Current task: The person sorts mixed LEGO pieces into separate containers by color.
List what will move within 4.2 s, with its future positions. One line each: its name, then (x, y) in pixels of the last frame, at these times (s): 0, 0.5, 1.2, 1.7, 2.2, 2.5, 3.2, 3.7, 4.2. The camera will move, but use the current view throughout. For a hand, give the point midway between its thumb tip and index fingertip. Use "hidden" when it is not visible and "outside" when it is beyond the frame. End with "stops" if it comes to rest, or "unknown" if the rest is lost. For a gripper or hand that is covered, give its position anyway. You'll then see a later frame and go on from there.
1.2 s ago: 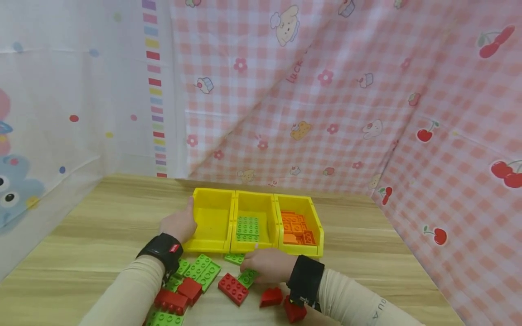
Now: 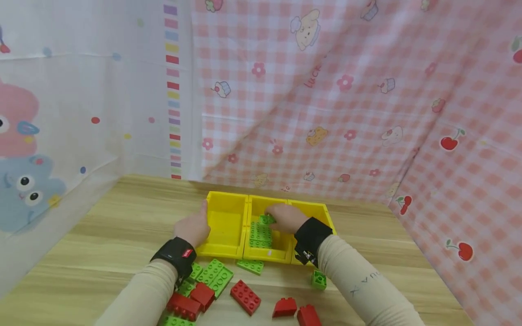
green 2x4 LEGO plate: (250, 265) (250, 265) (250, 265) (250, 265) (250, 267) (259, 272) (263, 279) (265, 225) (259, 214)
right hand: (265, 220) (261, 216) (257, 220) (251, 230) (260, 272) (266, 277) (273, 277) (273, 230) (263, 214)

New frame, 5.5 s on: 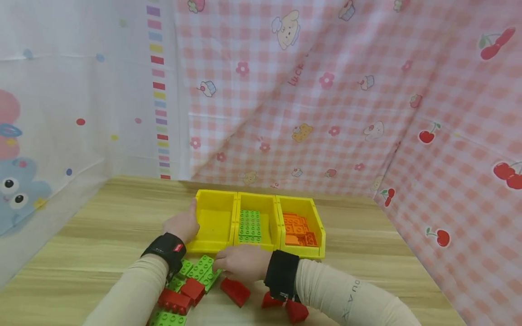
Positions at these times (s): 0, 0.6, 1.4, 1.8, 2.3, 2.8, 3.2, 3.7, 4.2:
green 2x4 LEGO plate: (210, 276) (216, 279) (248, 235) stops
small green LEGO brick: (304, 273) (304, 273) (304, 273) (304, 273) (304, 273) (304, 273) (306, 270) (270, 231) (266, 232)
right hand: (221, 268) (226, 271) (253, 237) (260, 235) (256, 237) (294, 257) (296, 266) (262, 230) (259, 233)

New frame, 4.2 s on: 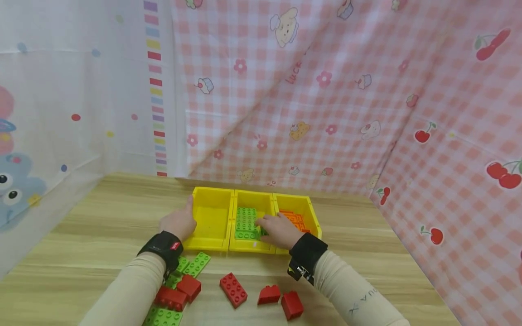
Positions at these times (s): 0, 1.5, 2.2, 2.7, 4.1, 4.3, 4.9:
green 2x2 LEGO piece: (183, 264) (183, 264) (183, 264) (222, 244) (266, 234) stops
left hand: (194, 205) (188, 225) (189, 262) (224, 244) (264, 232) (261, 232) (210, 247)
right hand: (256, 230) (301, 215) stops

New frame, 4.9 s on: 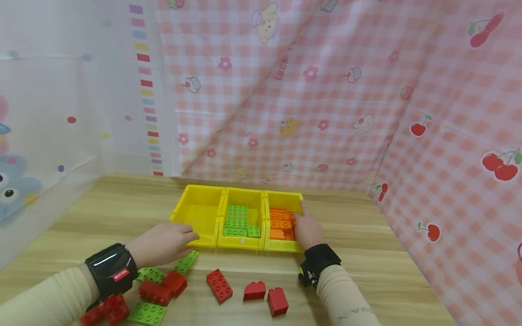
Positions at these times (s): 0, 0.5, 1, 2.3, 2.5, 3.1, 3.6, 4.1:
green 2x4 LEGO plate: (152, 275) (152, 275) (154, 275) (244, 218) (243, 219) (240, 221) stops
left hand: (197, 244) (151, 268) (155, 273) (238, 215) (238, 215) (235, 221) (206, 238) (171, 279)

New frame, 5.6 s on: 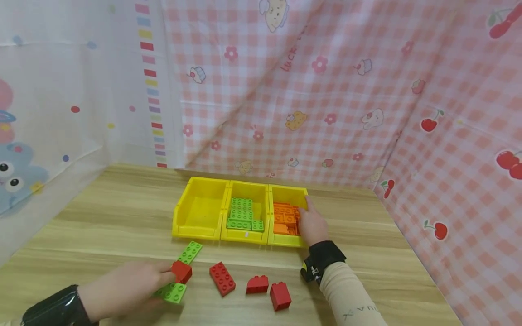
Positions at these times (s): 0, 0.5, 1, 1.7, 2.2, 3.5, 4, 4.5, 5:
green 2x4 LEGO plate: (170, 291) (215, 237) (247, 202) (245, 206) stops
green 2x4 LEGO plate: (189, 254) (189, 254) (189, 254) (189, 254) (189, 254) (194, 250) (217, 249) (246, 205) (247, 192)
left hand: (174, 290) (216, 236) (245, 203) (240, 202) (224, 218) (194, 254) (217, 247) (242, 207) (243, 191)

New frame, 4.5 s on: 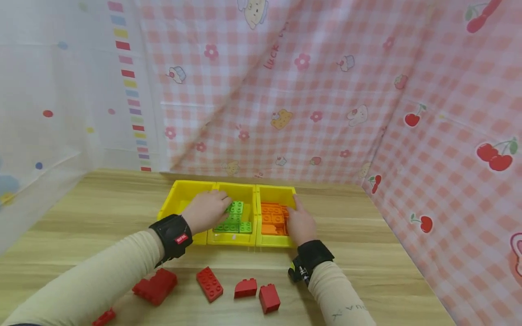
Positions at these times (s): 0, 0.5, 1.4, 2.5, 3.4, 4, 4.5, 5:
green 2x4 LEGO plate: (232, 207) (234, 194) (235, 201) (229, 200) stops
long red LEGO brick: (148, 291) (148, 291) (148, 291) (148, 291) (146, 278) (188, 223) (194, 227) (195, 229)
left hand: (229, 209) (230, 193) (228, 201) (154, 262) (148, 272) (182, 222) (191, 225) (193, 224)

